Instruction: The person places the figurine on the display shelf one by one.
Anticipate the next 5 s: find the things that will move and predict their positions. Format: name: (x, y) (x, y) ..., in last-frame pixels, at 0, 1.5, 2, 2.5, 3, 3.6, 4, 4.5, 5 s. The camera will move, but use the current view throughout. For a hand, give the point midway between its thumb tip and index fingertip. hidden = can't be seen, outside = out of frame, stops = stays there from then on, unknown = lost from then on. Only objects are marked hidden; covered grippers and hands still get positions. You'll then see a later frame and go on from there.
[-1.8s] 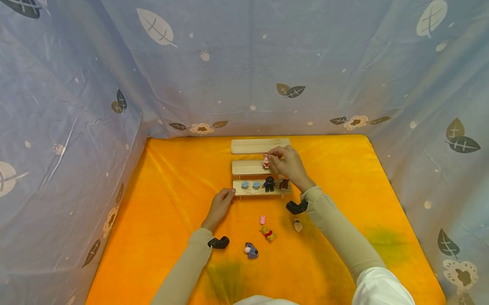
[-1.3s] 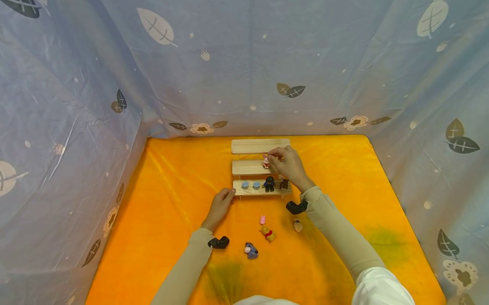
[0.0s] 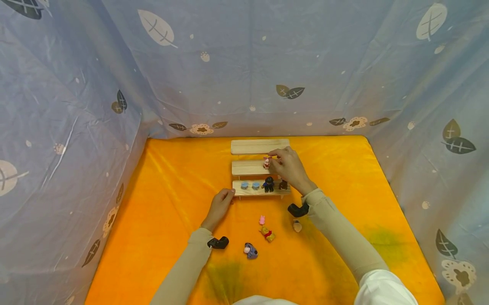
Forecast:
small pink pig figurine: (262, 220) (262, 220) (262, 220) (262, 220) (262, 220) (262, 219) (263, 218) (264, 214) (264, 208)
right hand: (270, 158) (265, 185) (263, 198) (259, 208) (257, 222) (258, 221) (259, 220) (262, 216) (265, 208)

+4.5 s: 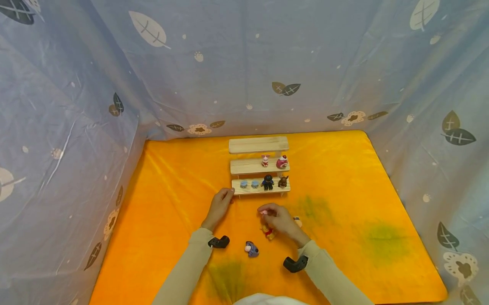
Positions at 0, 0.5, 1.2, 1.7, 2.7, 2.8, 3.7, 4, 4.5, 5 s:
small pink pig figurine: (264, 213) (263, 206) (264, 204) (267, 200) (269, 181) (268, 176) (263, 152) (259, 148) (251, 151) (252, 155)
right hand: (262, 214) (264, 207) (265, 203) (266, 199) (269, 178) (270, 175) (264, 151) (258, 148) (250, 151) (251, 154)

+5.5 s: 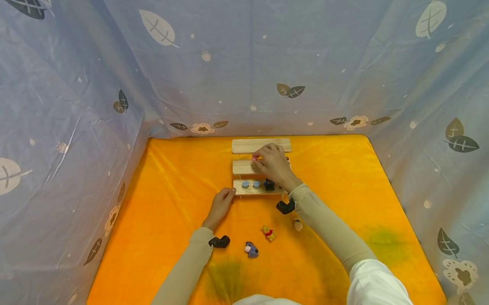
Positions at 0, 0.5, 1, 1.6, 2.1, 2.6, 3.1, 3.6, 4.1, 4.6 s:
right hand: (254, 161) (254, 163) (254, 163) (254, 161) (260, 159) (268, 175) (270, 192) (267, 211) (267, 223) (267, 231)

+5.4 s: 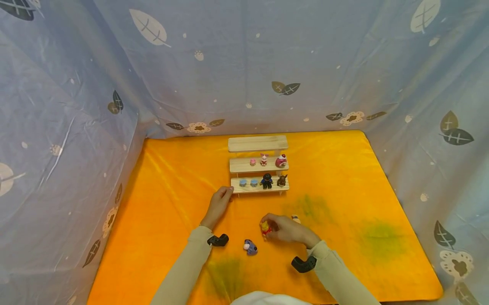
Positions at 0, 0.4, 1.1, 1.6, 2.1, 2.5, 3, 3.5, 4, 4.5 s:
yellow Winnie the Pooh figurine: (266, 229) (266, 219) (267, 207) (266, 205) (265, 201) (265, 197) (266, 188) (267, 180) (272, 167) (275, 153)
right hand: (264, 231) (264, 221) (265, 207) (265, 203) (265, 199) (266, 195) (269, 186) (272, 178) (276, 165) (279, 149)

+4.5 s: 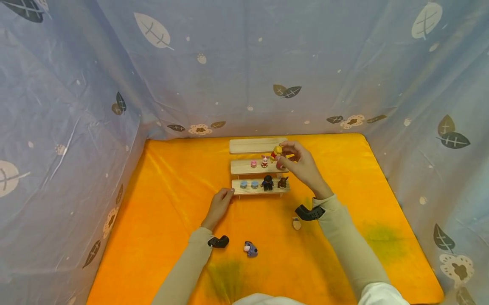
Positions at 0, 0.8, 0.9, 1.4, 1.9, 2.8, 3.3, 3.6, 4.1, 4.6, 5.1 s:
yellow Winnie the Pooh figurine: (277, 154) (278, 134) (278, 131) (276, 129) (275, 128) (273, 138) stops
right hand: (280, 151) (280, 129) (280, 127) (278, 125) (276, 125) (274, 135) (273, 137) (274, 137) (280, 133) (288, 143) (296, 167)

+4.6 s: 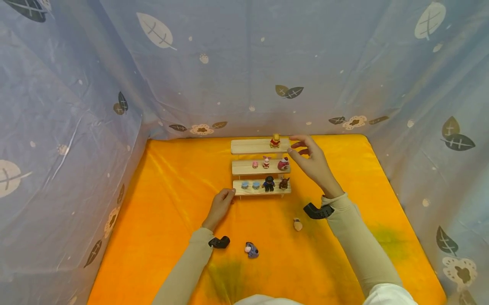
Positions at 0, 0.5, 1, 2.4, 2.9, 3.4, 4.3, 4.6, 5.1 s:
small beige figurine: (297, 225) (297, 225) (297, 225) (296, 223) (297, 224) (294, 225) (292, 220) (293, 217) (301, 211)
right hand: (290, 144) (297, 168) (297, 191) (297, 220) (295, 224) (295, 221) (292, 221) (292, 218) (297, 210)

